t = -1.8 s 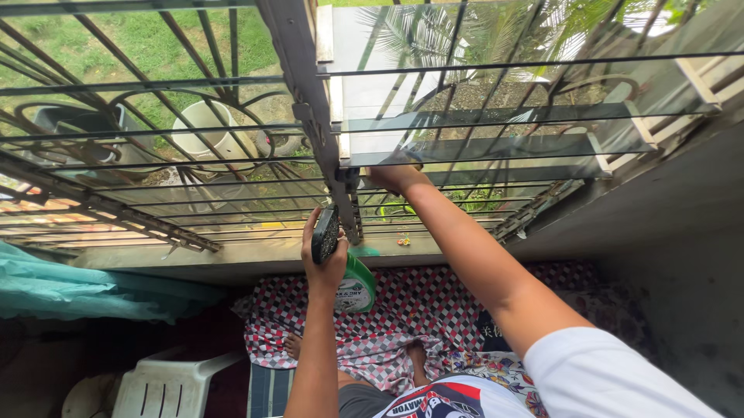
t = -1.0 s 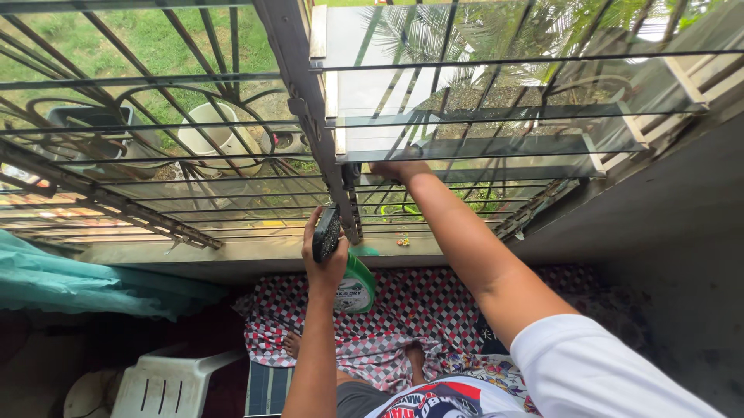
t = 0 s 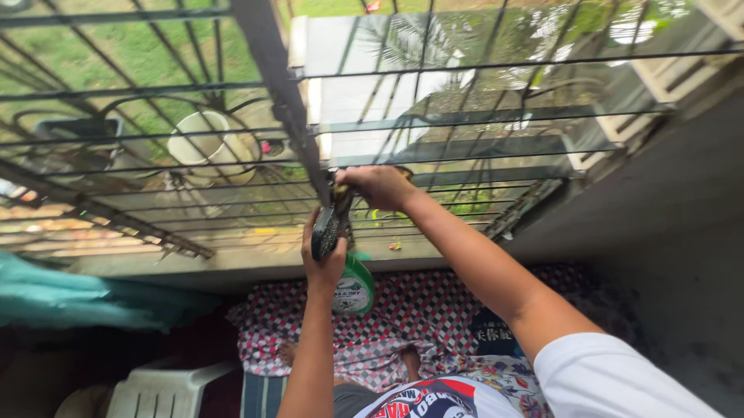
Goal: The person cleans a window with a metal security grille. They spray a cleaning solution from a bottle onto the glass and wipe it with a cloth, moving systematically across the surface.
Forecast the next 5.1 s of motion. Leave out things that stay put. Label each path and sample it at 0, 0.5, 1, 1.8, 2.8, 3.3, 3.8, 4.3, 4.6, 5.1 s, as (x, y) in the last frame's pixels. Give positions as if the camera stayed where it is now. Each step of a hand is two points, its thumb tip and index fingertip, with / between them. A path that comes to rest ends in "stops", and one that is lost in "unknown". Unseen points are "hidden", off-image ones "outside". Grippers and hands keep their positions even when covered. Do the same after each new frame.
green spray bottle with black trigger: (350, 280) (354, 275) (392, 272) (429, 262) (408, 253) (409, 257) (402, 258) (400, 257) (395, 260) (379, 261)
yellow and dark gray cloth: (355, 186) (426, 190) (416, 197) (429, 171) (553, 158) (518, 165) (564, 160) (532, 163) (544, 161) (471, 156)
left hand: (339, 234)/(333, 218) (343, 234)/(323, 205) (379, 230)/(355, 203) (422, 214)/(421, 199) (415, 208)/(416, 197) (415, 210)/(417, 203) (409, 213)/(412, 205) (407, 213)/(412, 201) (404, 215)/(411, 198) (390, 216)/(392, 206)
right hand: (358, 190)/(340, 181) (431, 192)/(412, 175) (419, 193)/(403, 184) (435, 177)/(421, 166) (556, 166)/(548, 146) (495, 171)/(493, 150) (545, 147)/(565, 136) (532, 168)/(513, 156) (520, 146)/(525, 142) (472, 172)/(457, 152)

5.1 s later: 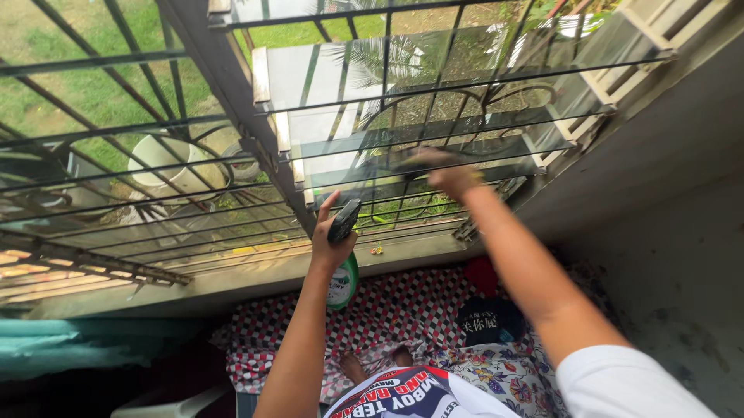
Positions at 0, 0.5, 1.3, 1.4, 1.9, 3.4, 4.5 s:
green spray bottle with black trigger: (343, 279) (339, 278) (350, 276) (349, 276) (339, 271) (362, 270) (318, 287)
yellow and dark gray cloth: (423, 166) (402, 173) (424, 169) (384, 176) (454, 155) (360, 189) (394, 187)
left hand: (350, 233)/(351, 223) (347, 234)/(350, 218) (350, 234)/(352, 214) (339, 240)/(341, 217) (333, 238)/(304, 201) (350, 233)/(355, 214) (305, 255)/(269, 218)
right hand: (426, 181)/(410, 163) (387, 171)/(384, 155) (408, 174)/(407, 156) (371, 179)/(371, 176) (455, 156)/(437, 147) (362, 201)/(341, 191) (398, 186)/(379, 180)

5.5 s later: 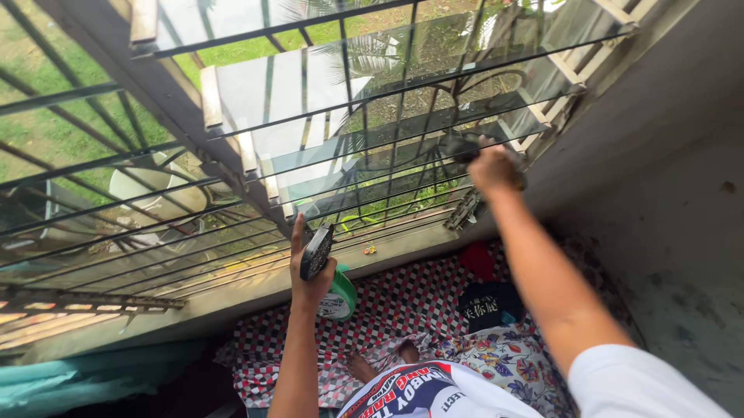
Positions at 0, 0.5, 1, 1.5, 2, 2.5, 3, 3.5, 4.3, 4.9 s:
green spray bottle with black trigger: (337, 290) (380, 271) (397, 258) (386, 263) (382, 264) (329, 294) (303, 282) (298, 281) (308, 280) (321, 276)
yellow and dark gray cloth: (474, 151) (436, 168) (414, 161) (486, 145) (468, 137) (384, 170) (452, 139) (333, 179) (359, 172) (474, 132)
left hand: (328, 260)/(327, 235) (376, 235)/(377, 212) (401, 224)/(405, 204) (391, 226)/(392, 216) (384, 230)/(387, 214) (305, 272)/(312, 260) (300, 246)/(292, 242) (289, 245)/(284, 246) (300, 238)/(295, 248) (315, 234)/(309, 241)
right hand: (483, 155)/(474, 142) (444, 161)/(431, 153) (409, 166)/(404, 154) (464, 136)/(466, 126) (477, 141)/(464, 127) (360, 172)/(357, 166) (449, 134)/(444, 119) (312, 191)/(315, 189) (342, 179)/(340, 166) (473, 126)/(475, 117)

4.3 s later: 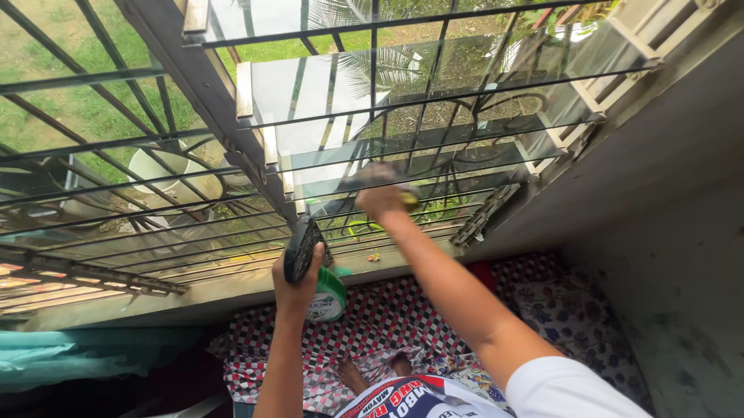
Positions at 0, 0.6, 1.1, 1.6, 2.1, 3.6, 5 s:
green spray bottle with black trigger: (324, 290) (338, 288) (348, 283) (356, 287) (382, 281) (360, 292) (305, 305)
yellow and dark gray cloth: (381, 185) (499, 154) (388, 191) (466, 167) (503, 159) (405, 186) (415, 168)
left hand: (320, 247)/(314, 256) (336, 245)/(329, 250) (351, 235)/(343, 238) (358, 239)/(350, 242) (388, 236)/(378, 242) (362, 248)/(351, 259) (296, 259)/(292, 268)
right hand: (363, 191)/(362, 177) (498, 148)/(501, 140) (404, 191)/(384, 185) (450, 169)/(455, 156) (508, 160)/(510, 150) (423, 188)/(409, 174) (403, 169)/(404, 157)

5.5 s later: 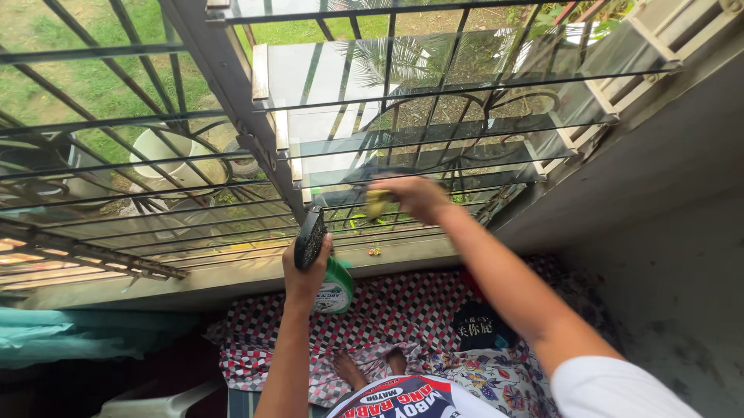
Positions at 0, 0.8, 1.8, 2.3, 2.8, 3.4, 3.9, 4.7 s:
green spray bottle with black trigger: (332, 282) (317, 280) (325, 274) (316, 285) (307, 286) (308, 287) (312, 285) (329, 285)
yellow and dark gray cloth: (381, 197) (356, 213) (398, 198) (377, 184) (353, 175) (352, 181) (342, 201) (373, 184)
left hand: (329, 237)/(324, 246) (312, 234)/(309, 241) (321, 230)/(320, 237) (307, 241)/(304, 249) (299, 241)/(294, 250) (299, 242)/(295, 251) (306, 239)/(301, 250) (323, 240)/(320, 247)
right hand: (399, 193)/(372, 186) (373, 210)/(341, 202) (413, 196)/(395, 185) (383, 188)/(373, 172) (319, 168)/(314, 152) (328, 176)/(324, 160) (341, 196)/(326, 191) (346, 178)/(347, 176)

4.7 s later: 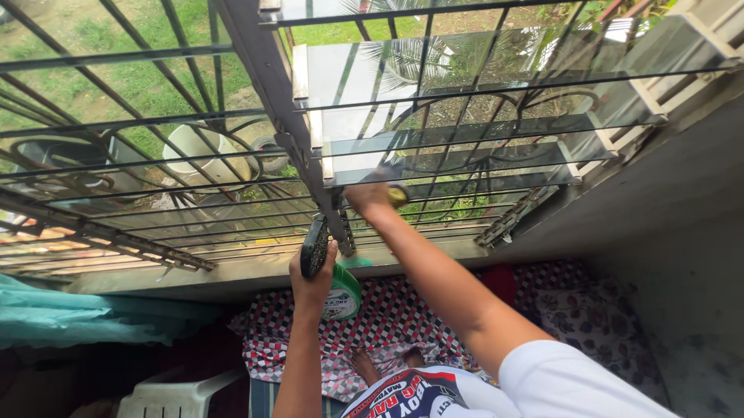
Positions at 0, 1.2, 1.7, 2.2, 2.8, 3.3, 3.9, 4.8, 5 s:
green spray bottle with black trigger: (341, 289) (382, 274) (389, 280) (379, 273) (415, 270) (416, 272) (440, 269) (416, 275) (400, 281)
yellow and dark gray cloth: (381, 188) (437, 192) (497, 181) (432, 181) (461, 178) (552, 155) (537, 167) (524, 172) (554, 163)
left hand: (334, 244)/(330, 251) (387, 228)/(377, 237) (391, 235)/(382, 243) (380, 228)/(371, 241) (423, 227)/(411, 236) (421, 228)/(410, 235) (453, 226)/(440, 232) (424, 231)/(413, 238) (402, 237)/(393, 244)
right hand: (355, 182)/(355, 180) (454, 194)/(438, 185) (482, 181)/(493, 174) (445, 187)/(439, 178) (449, 176)/(452, 166) (552, 152)/(558, 141) (538, 166)/(547, 156) (525, 174)/(516, 156) (555, 158)/(558, 152)

